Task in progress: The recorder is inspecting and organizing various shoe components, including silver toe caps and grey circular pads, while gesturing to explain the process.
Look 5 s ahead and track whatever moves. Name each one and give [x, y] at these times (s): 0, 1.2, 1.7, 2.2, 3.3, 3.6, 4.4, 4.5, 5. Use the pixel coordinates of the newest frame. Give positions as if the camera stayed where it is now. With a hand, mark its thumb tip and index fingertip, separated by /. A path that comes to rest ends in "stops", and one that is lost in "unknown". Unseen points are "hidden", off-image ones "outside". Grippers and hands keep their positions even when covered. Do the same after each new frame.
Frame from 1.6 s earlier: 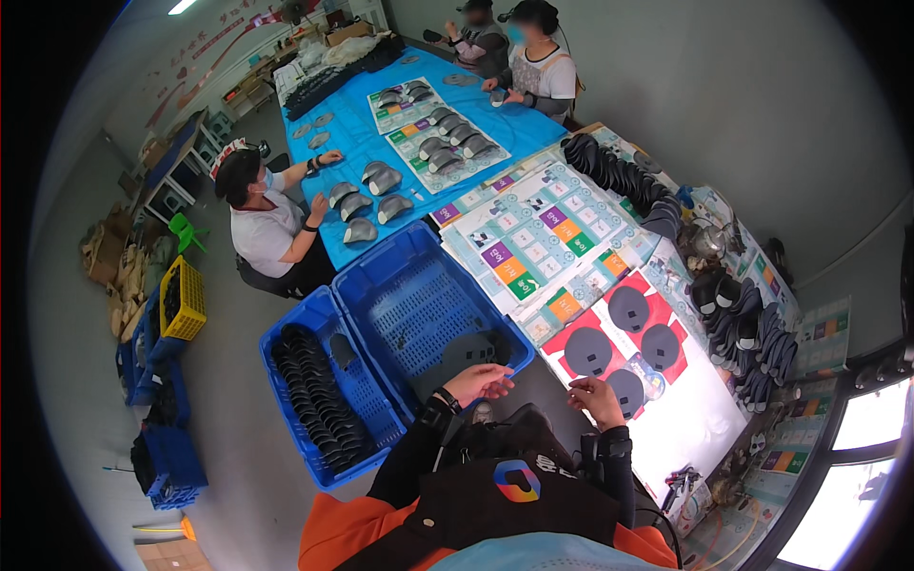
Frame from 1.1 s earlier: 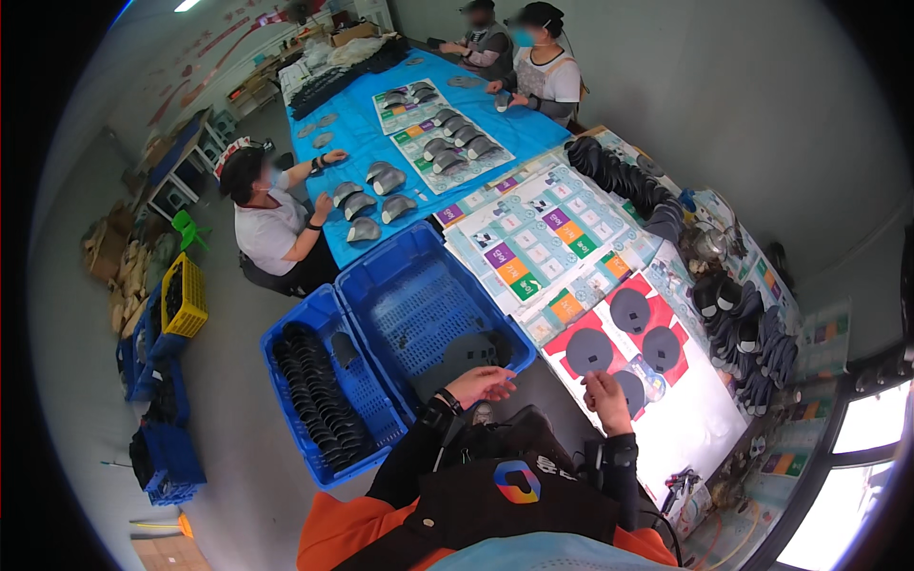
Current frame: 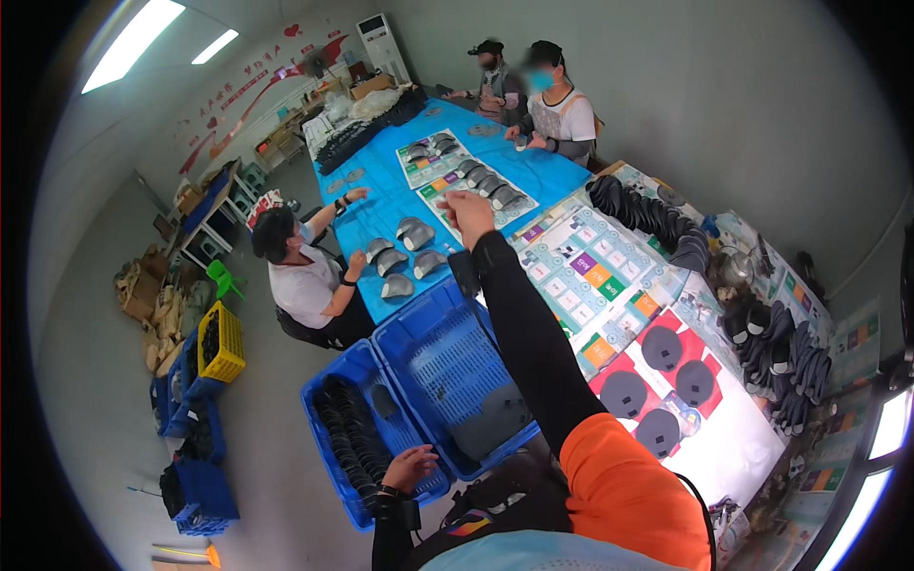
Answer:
left hand: [422, 453]/[431, 449] [444, 438]/[452, 435] [455, 430]/[463, 428] [458, 427]/[466, 425] [463, 428]/[471, 426] [464, 428]/[471, 426] [448, 430]/[455, 427] [453, 429]/[459, 426] [444, 431]/[452, 428]
right hand: [447, 196]/[443, 202] [515, 369]/[514, 368] [530, 369]/[525, 369] [530, 369]/[525, 368] [540, 360]/[533, 355] [526, 281]/[529, 254] [763, 500]/[747, 498] [758, 525]/[725, 541] [536, 443]/[546, 443]

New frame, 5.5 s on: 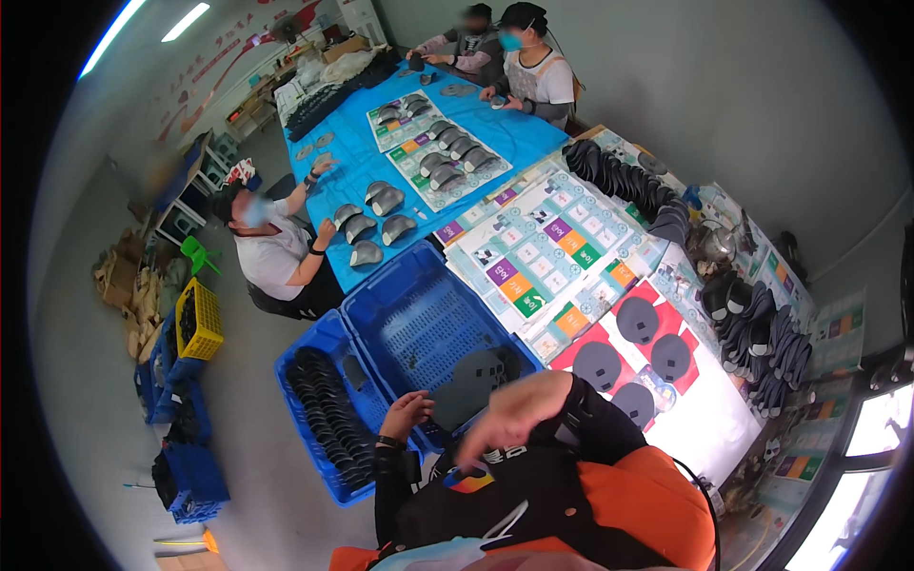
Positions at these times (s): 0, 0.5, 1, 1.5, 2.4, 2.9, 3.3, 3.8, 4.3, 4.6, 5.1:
left hand: [418, 396]/[426, 393] [435, 373]/[445, 368] [434, 273]/[438, 247] [468, 356]/[476, 342] [450, 388]/[456, 383] [481, 363]/[493, 352] [543, 304]/[541, 272] [617, 377]/[620, 374] [596, 434]/[596, 430] [705, 493]/[726, 495] outside
right hand: [510, 426]/[452, 451] [629, 281]/[579, 308] [594, 381]/[586, 385] [569, 386]/[561, 381] [554, 364]/[552, 367] [585, 406]/[584, 407] [589, 425]/[586, 426] [664, 455]/[657, 451] [686, 449]/[682, 448] [673, 449]/[667, 451] [654, 455]/[648, 457]

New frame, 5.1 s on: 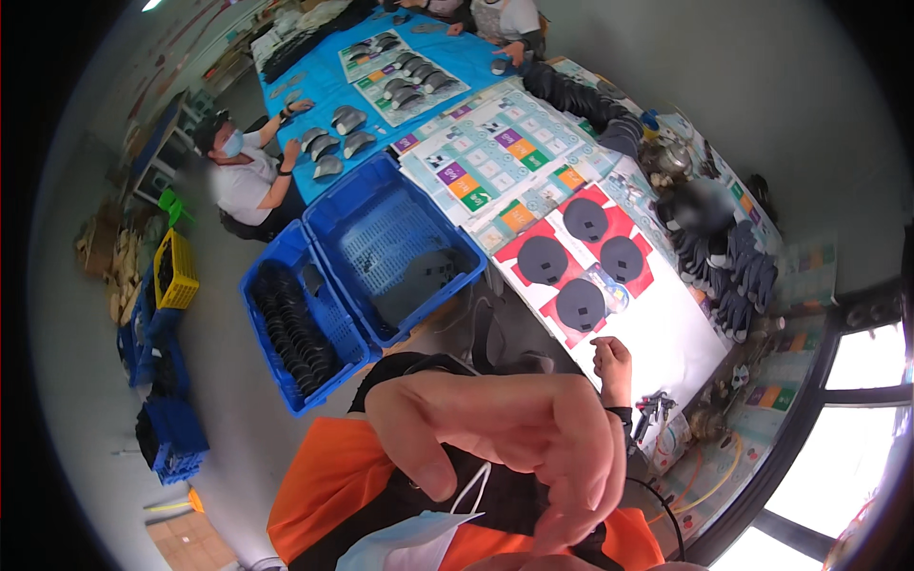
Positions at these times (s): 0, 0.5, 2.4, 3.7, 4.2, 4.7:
left hand: [425, 493]/[580, 493] [288, 478]/[399, 499] [399, 266]/[431, 275] [467, 324]/[465, 315] [433, 271]/[412, 247] [458, 332]/[453, 321]
right hand: [600, 343]/[593, 344] [585, 336]/[579, 338] [533, 299]/[539, 292] [532, 323]/[539, 322] [529, 326]/[538, 327] [534, 329]/[542, 329]

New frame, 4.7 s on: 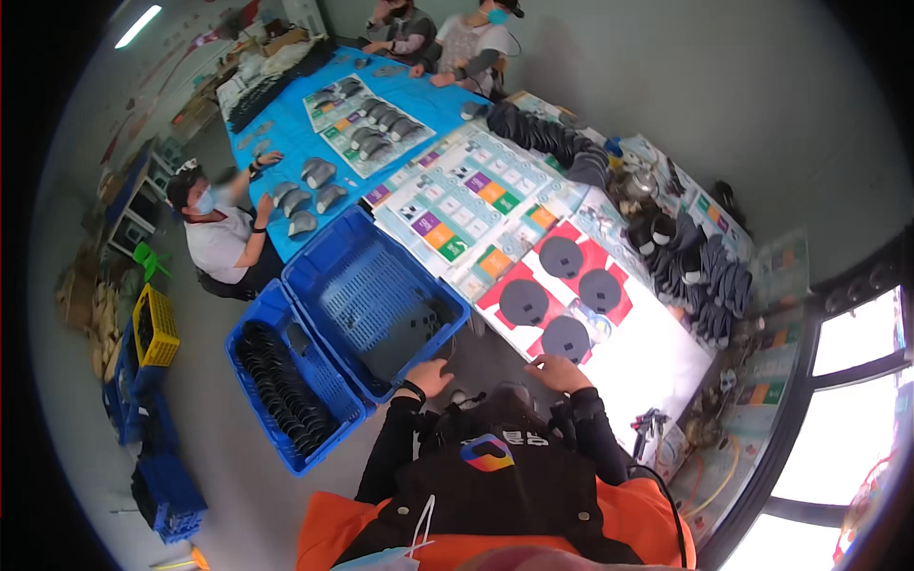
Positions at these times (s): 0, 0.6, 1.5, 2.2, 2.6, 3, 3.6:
left hand: [455, 377]/[449, 366] [461, 380]/[455, 367] [380, 289]/[410, 287] [466, 346]/[467, 351] [408, 470]/[548, 407] [401, 129]/[431, 171] [492, 326]/[489, 336]
right hand: [530, 368]/[537, 367] [610, 398]/[610, 398] [596, 352]/[588, 354] [537, 355]/[538, 352] [550, 349]/[549, 344] [581, 359]/[581, 359] [673, 409]/[673, 409]

